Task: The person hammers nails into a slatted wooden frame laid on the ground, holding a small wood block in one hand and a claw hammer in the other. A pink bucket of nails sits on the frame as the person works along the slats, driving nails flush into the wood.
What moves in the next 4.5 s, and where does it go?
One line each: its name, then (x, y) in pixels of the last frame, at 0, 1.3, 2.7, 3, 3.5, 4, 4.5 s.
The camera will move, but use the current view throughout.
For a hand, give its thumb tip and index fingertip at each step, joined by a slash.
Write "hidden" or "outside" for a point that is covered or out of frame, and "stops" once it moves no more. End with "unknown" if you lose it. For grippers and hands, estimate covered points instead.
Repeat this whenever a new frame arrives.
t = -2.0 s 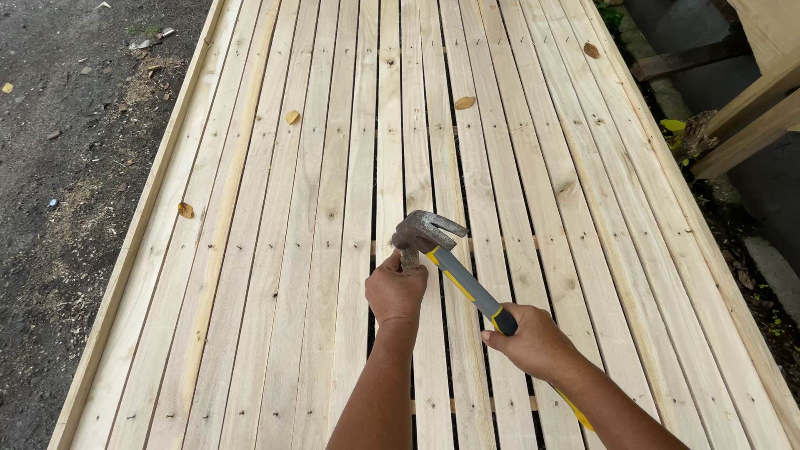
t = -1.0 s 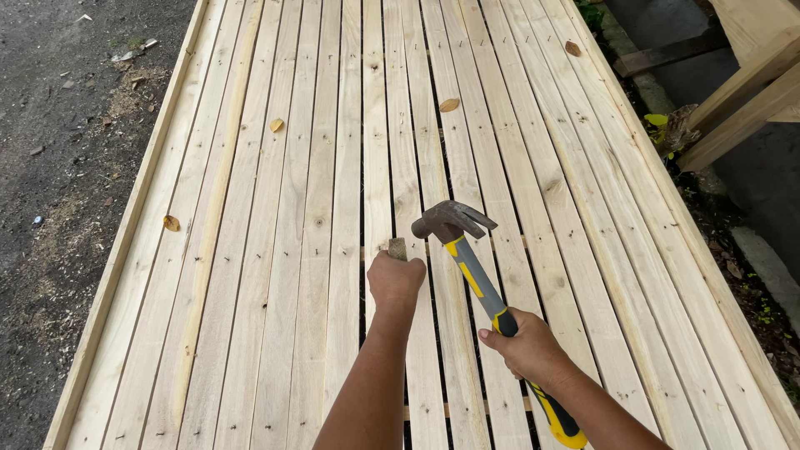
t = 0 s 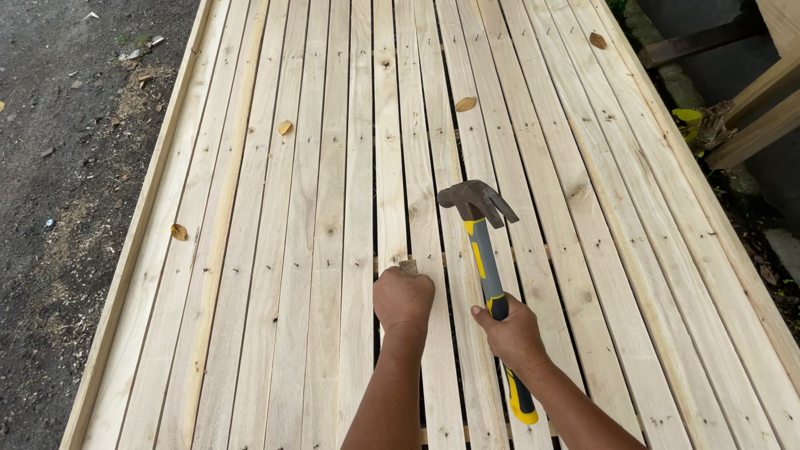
claw hammer with yellow and grey handle: (491, 285) (468, 305) (485, 345) (485, 343) (484, 341) (481, 341) (476, 356)
wooden wedge block: (408, 269) (412, 270) (416, 266) (416, 271) (423, 295) (420, 328) (424, 319)
left hand: (414, 284)/(412, 287) (419, 281)/(414, 287) (425, 282)/(415, 259) (424, 290)/(417, 266) (433, 266)/(426, 269) (449, 389)/(423, 333) (450, 363)/(413, 329)
right hand: (473, 312)/(487, 325) (464, 327)/(477, 333) (482, 373)/(493, 365) (483, 374)/(499, 362) (482, 371)/(496, 364) (476, 373)/(489, 372) (471, 385)/(481, 388)

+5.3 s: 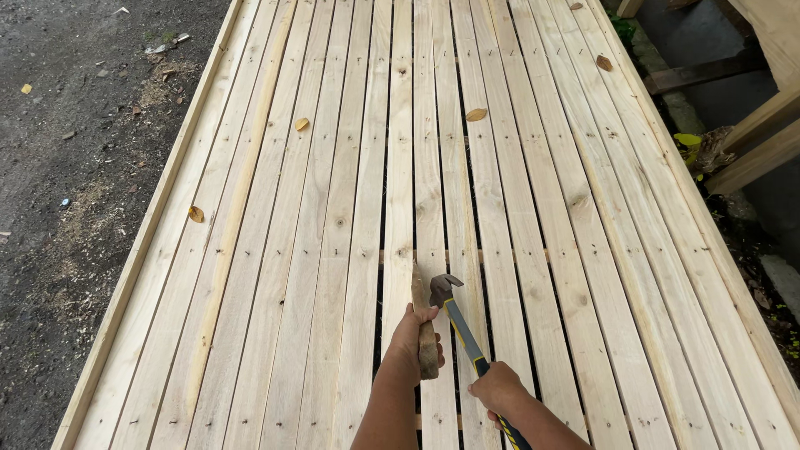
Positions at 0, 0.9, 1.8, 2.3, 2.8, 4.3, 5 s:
claw hammer with yellow and grey handle: (476, 356) (483, 374) (469, 417) (469, 416) (449, 449) (385, 397) (405, 403)
wooden wedge block: (424, 320) (370, 349) (339, 449) outside outside outside outside
left hand: (439, 310)/(412, 303) (381, 350)/(378, 345) outside outside outside outside outside
right hand: (470, 387)/(484, 386) (475, 403)/(486, 404) outside outside/(489, 444) outside (401, 427)/(406, 411) (417, 429)/(420, 413)

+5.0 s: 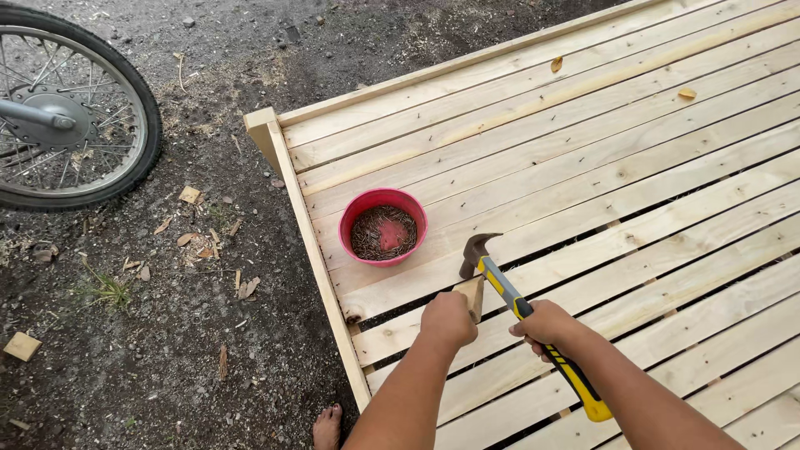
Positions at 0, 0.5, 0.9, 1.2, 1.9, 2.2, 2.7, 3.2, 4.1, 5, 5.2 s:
claw hammer with yellow and grey handle: (524, 310) (526, 323) (516, 326) (524, 315) (510, 310) (498, 326) (467, 361) (460, 363) (452, 383) (456, 383) (470, 388)
wooden wedge block: (470, 297) (470, 304) (471, 305) (476, 286) (415, 284) (369, 290) (384, 309) (375, 303) (370, 316) (379, 318) (389, 324)
left hand: (467, 327)/(463, 317) (475, 337)/(467, 326) (480, 347)/(472, 323) (475, 306)/(471, 300) (396, 297)/(389, 289) (349, 292)/(346, 282) (374, 319)/(372, 300) (370, 319)/(367, 298) (382, 327)/(373, 305) (369, 333)/(371, 307) (378, 344)/(384, 327)
right hand: (511, 327)/(522, 325) (520, 330)/(523, 323) (502, 345)/(510, 342) (505, 330)/(517, 331) (491, 323)/(501, 324) (480, 341)/(490, 341) (460, 384)/(467, 376) (446, 384)/(463, 382) (447, 400)/(459, 394) (446, 406)/(459, 405) (459, 413)/(472, 415)

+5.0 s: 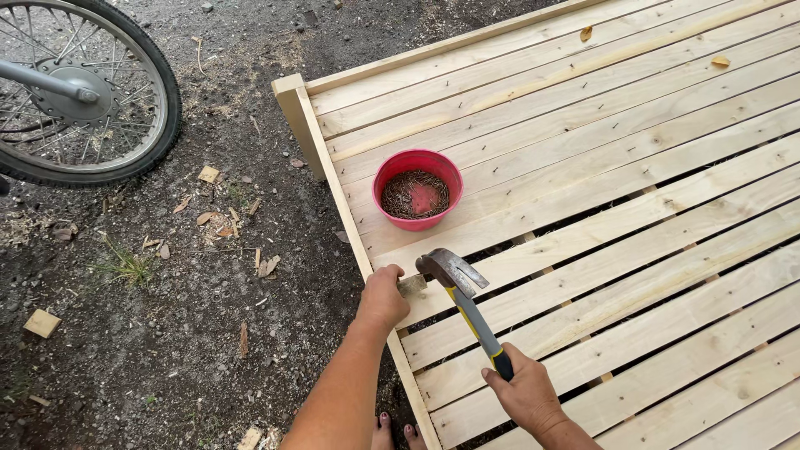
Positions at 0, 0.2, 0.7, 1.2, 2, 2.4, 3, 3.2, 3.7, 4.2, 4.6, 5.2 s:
claw hammer with yellow and grey handle: (492, 349) (505, 355) (499, 365) (491, 381) (485, 364) (487, 354) (489, 352) (489, 351) (485, 360) (484, 358) (509, 363) (535, 351)
wooden wedge block: (411, 285) (420, 293) (405, 274) (401, 271) (404, 287) (402, 271) (387, 232) (393, 236) (393, 267) (411, 278) (445, 262) (479, 252)
left hand: (401, 299)/(402, 274) (409, 312)/(414, 296) (408, 284)/(395, 268) (406, 279)/(389, 259) (418, 291)/(401, 283) (388, 263)/(394, 257) (371, 233)/(380, 215) (382, 232)/(387, 213) (385, 262)/(384, 240) (402, 281)/(406, 264) (440, 265)/(443, 247) (482, 253)/(481, 229)
right hand: (483, 371)/(496, 370) (495, 380)/(507, 383) (490, 391)/(498, 387) (484, 402)/(496, 398) (475, 384)/(485, 381) (479, 378)/(488, 371) (484, 380)/(492, 373) (483, 379)/(491, 372) (473, 387)/(482, 388) (473, 384)/(482, 384) (489, 383)/(501, 386) (502, 349)/(517, 366)

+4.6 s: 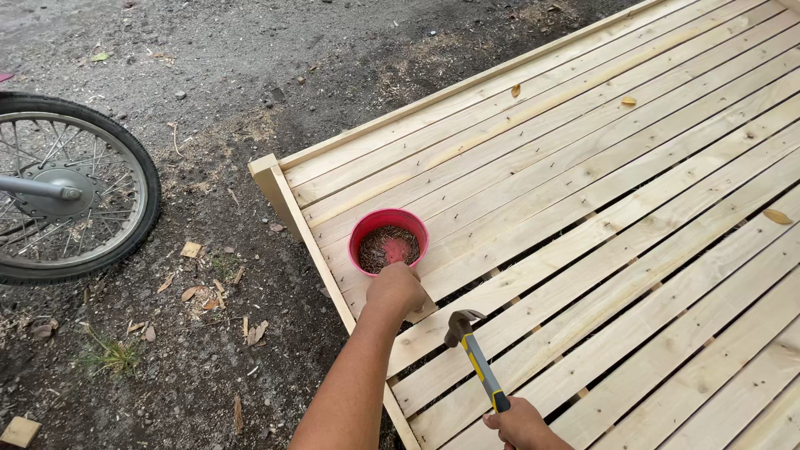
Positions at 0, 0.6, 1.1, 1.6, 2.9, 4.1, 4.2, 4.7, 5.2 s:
claw hammer with yellow and grey handle: (495, 392) (514, 378) (545, 345) (550, 332) (544, 323) (568, 301) (563, 309) (597, 263) (577, 261)
wooden wedge block: (421, 306) (450, 293) (525, 240) (551, 240) (550, 200) (569, 196) (564, 200) (573, 189) (561, 200)
left hand: (416, 310)/(417, 293) (452, 294)/(449, 271) (524, 251)/(519, 227) (551, 253)/(543, 232) (549, 212)/(541, 195) (570, 209)/(564, 205) (564, 211)/(559, 206) (571, 203)/(564, 198) (572, 215)/(561, 214)
right hand: (480, 416)/(491, 417) (485, 380)/(500, 394) (513, 343)/(529, 356) (521, 328)/(532, 343) (517, 320)/(525, 333) (545, 301)/(549, 314) (540, 309)/(544, 323) (571, 266)/(575, 283) (555, 265)/(561, 279)

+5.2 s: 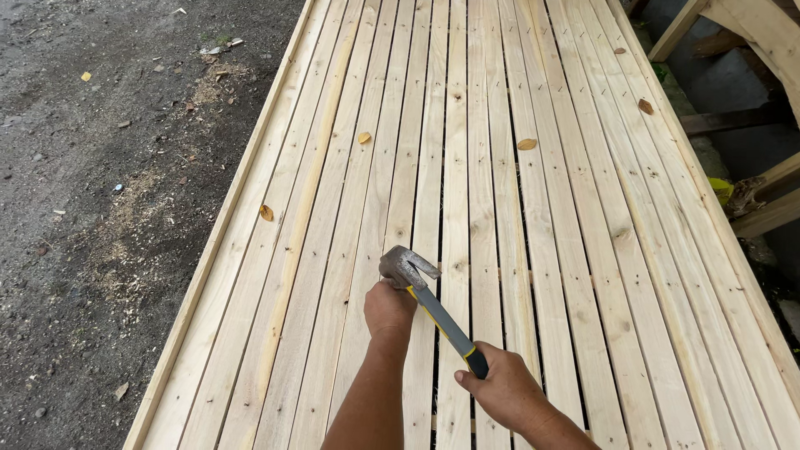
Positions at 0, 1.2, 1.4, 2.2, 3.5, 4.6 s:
claw hammer with yellow and grey handle: (464, 345) (479, 309) (498, 286) (480, 342) (477, 341) (517, 286)
wooden wedge block: (390, 280) (404, 279) (406, 278) (408, 294) stops
left hand: (411, 285)/(402, 290) (419, 294)/(410, 291) (421, 295)/(410, 291) (428, 303)/(408, 289) (404, 324)/(399, 284) (407, 335)/(396, 290)
right hand: (454, 372)/(469, 374) (463, 333)/(484, 342) (469, 320)/(488, 332) (479, 373)/(489, 366) (468, 365)/(484, 370) (482, 318)/(498, 327)

